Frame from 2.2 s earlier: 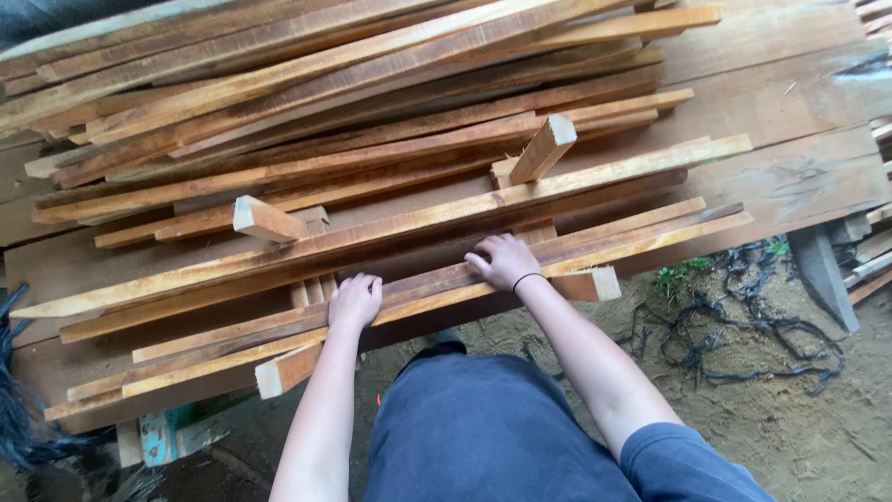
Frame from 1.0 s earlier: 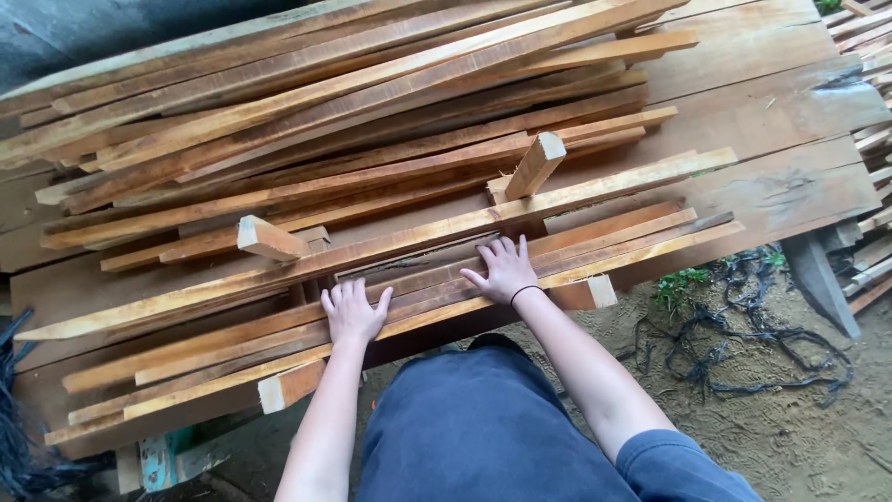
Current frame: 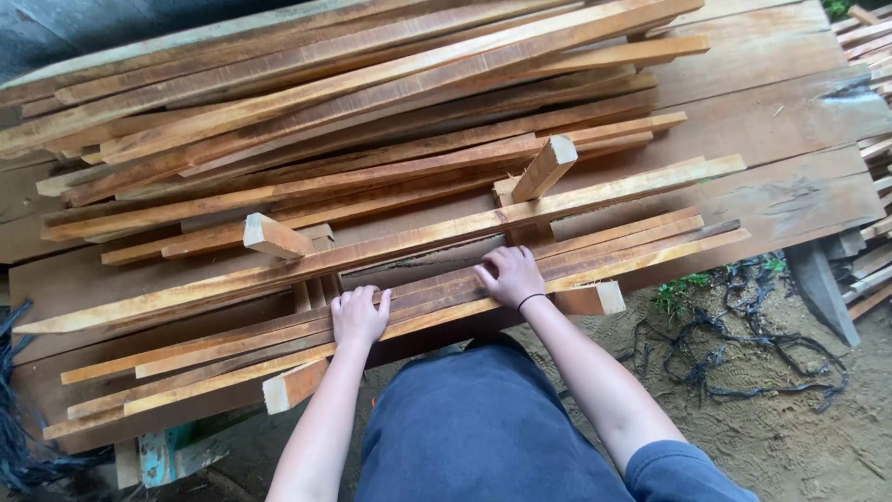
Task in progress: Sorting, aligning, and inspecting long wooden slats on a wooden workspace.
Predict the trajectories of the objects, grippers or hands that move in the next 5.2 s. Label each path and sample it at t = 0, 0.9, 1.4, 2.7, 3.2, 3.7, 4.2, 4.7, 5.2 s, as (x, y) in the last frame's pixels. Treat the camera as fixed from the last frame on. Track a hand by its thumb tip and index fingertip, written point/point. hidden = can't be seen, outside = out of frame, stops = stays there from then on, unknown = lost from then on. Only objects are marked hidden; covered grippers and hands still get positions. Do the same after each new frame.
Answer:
long pointed pale wooden slat: (387, 245) (409, 254) (409, 301) (413, 311) (412, 311) (411, 299) (420, 312) stops
left hand: (388, 294)/(377, 291) (385, 275)/(377, 256) (403, 305)/(389, 297) (400, 290)/(389, 294) (412, 322)/(403, 307) (410, 313)/(400, 298) (410, 320)/(400, 316) (400, 290)/(395, 294) (386, 276)/(364, 243)
right hand: (478, 270)/(485, 261) (465, 256)/(469, 231) (466, 290)/(475, 277) (465, 268)/(479, 267) (468, 305)/(475, 290) (468, 296)/(470, 276) (467, 306)/(474, 293) (469, 269)/(482, 269) (462, 254)/(469, 215)

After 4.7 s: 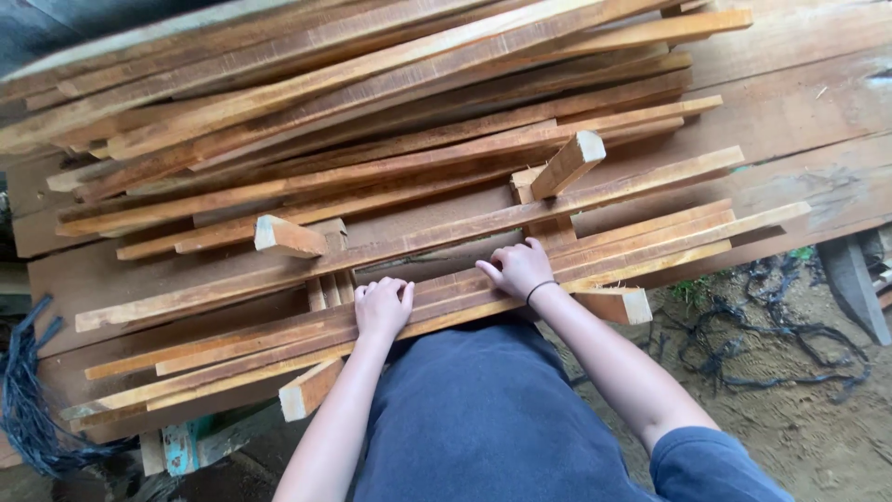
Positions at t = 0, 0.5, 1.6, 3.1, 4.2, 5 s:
square-ended tan wooden slat: (414, 241) (411, 243) (421, 295) stops
orange slat with angled tip: hidden hidden (426, 242) (428, 242) (428, 274) (437, 277)
left hand: (411, 286)/(405, 289) (396, 271)/(374, 237) (395, 292)/(389, 300) (411, 268)/(386, 244) (392, 268)/(388, 279) (397, 291)/(391, 284)
right hand: (481, 265)/(495, 264) (474, 250)/(482, 209) (480, 278)/(492, 273) (473, 255)/(489, 223) (482, 243)/(500, 251) (483, 273)/(489, 252)

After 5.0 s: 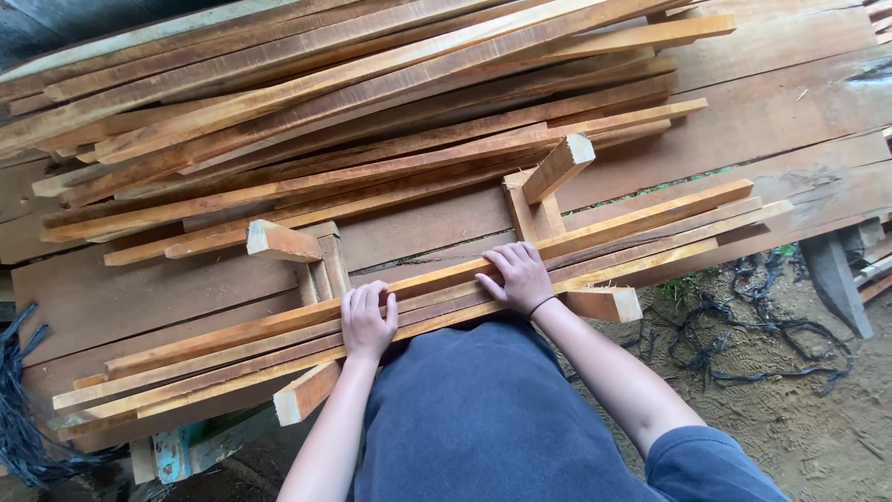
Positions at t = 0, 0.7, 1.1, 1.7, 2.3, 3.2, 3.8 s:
left hand: (392, 295)/(385, 287) (395, 290)/(388, 288) (387, 285)/(381, 292) (382, 284)/(381, 291) (387, 286)/(387, 292) (398, 343)/(392, 277) (399, 346)/(397, 286)
right hand: (477, 275)/(484, 254) (480, 270)/(487, 261) (470, 277)/(482, 260) (467, 279)/(479, 258) (471, 276)/(481, 259) (497, 318)/(480, 258) (501, 317)/(480, 265)

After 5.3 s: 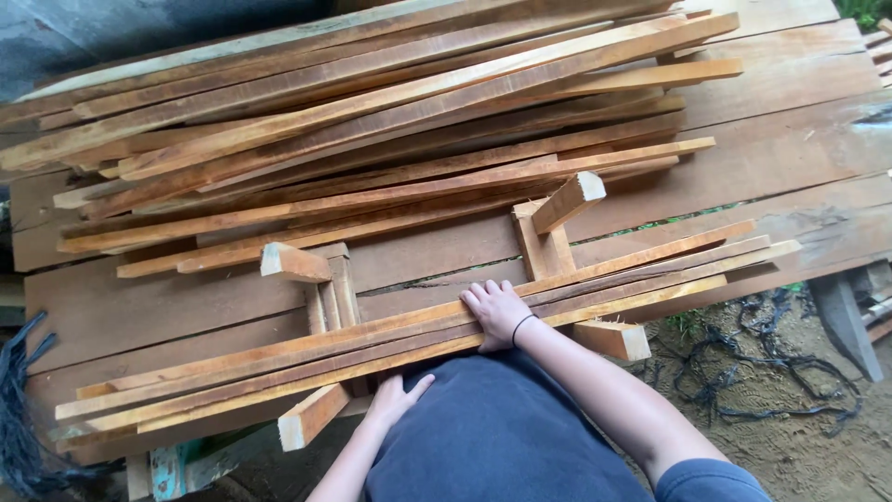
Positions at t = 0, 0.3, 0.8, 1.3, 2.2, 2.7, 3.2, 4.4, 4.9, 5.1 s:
yellow-edged wooden slat: (425, 353) (428, 332) (421, 322) (407, 308) (421, 283) (414, 278) (412, 278) (423, 317) (432, 342) (430, 339)
long pointed pale wooden slat: (432, 339) (430, 318) (424, 305) (408, 291) (427, 265) (417, 260) stops
square-ended tan wooden slat: (415, 330) (419, 311) hidden hidden hidden hidden hidden hidden hidden hidden
left hand: (430, 378)/(403, 387) (427, 380)/(401, 362) (393, 326)/(408, 351) (376, 295)/(395, 315) (389, 263)/(409, 281) (417, 276)/(412, 289) (414, 320)/(397, 281) (405, 332)/(400, 327) (411, 326)/(402, 344) (405, 328)/(398, 349)
right hand: (482, 345)/(465, 294) (481, 332)/(463, 279) (479, 313)/(472, 281) (478, 303)/(454, 265) (483, 281)/(462, 244) (482, 279)/(457, 222) (488, 293)/(486, 254) (485, 309)/(489, 293) (474, 312)/(497, 326) (472, 310)/(494, 327)

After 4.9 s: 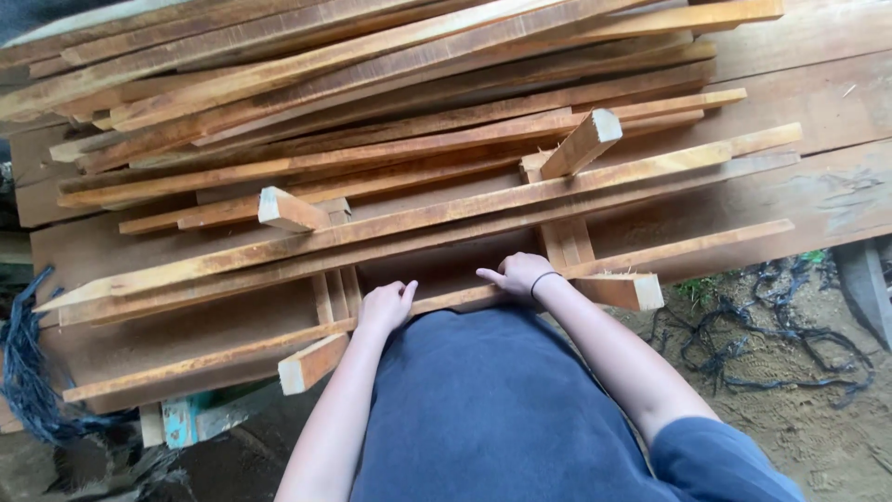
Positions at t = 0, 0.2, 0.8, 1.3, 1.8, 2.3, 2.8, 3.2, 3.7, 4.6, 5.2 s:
dark-tipped brown wooden slat: (429, 240) (429, 240) (429, 240) (429, 240) (429, 240) (423, 238) (429, 239) (423, 272) (434, 271) (436, 284) (433, 281)
left hand: (414, 285)/(405, 304) (408, 288)/(401, 310) (399, 290)/(392, 307) (395, 306)/(396, 300) (382, 279)/(383, 275) (394, 278)/(381, 242) (389, 265)/(382, 240) (398, 293)/(387, 270) (409, 285)/(392, 275) (405, 280)/(394, 290) (402, 284)/(386, 282)
right hand: (477, 272)/(501, 288) (476, 271)/(498, 290) (488, 268)/(504, 277) (496, 290)/(504, 273) (491, 265)/(500, 270) (485, 240)/(489, 215) (487, 244)/(489, 216) (491, 267)/(493, 242) (485, 265)/(492, 250) (485, 261)/(499, 262) (480, 264)/(493, 253)

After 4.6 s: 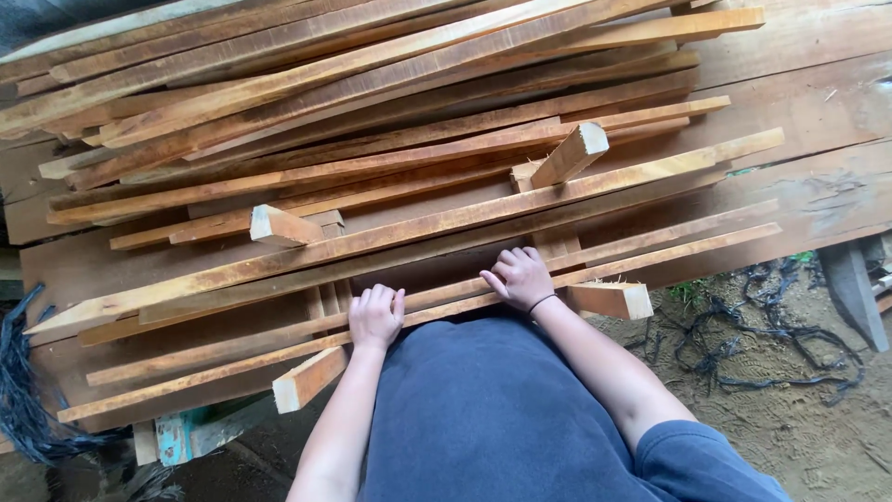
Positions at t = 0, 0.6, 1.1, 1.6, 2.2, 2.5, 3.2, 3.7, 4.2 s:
short wooden slat: (432, 250) (432, 250) (432, 250) (431, 249) (440, 276) (439, 275) (440, 280) (441, 287) (443, 289)
left hand: (404, 292)/(393, 301) (402, 295)/(386, 294) (400, 291)/(389, 305) (390, 276)/(384, 253) (410, 290)/(396, 281) (407, 287)/(393, 280) (404, 282)/(390, 280) (404, 281)/(395, 297) (405, 285)/(398, 259)
right hand: (484, 273)/(498, 274) (479, 275)/(492, 264) (483, 283)/(497, 276) (489, 250)/(490, 229) (486, 266)/(496, 251) (478, 268)/(489, 256) (481, 261)/(493, 256) (478, 273)/(497, 271) (483, 265)/(490, 235)

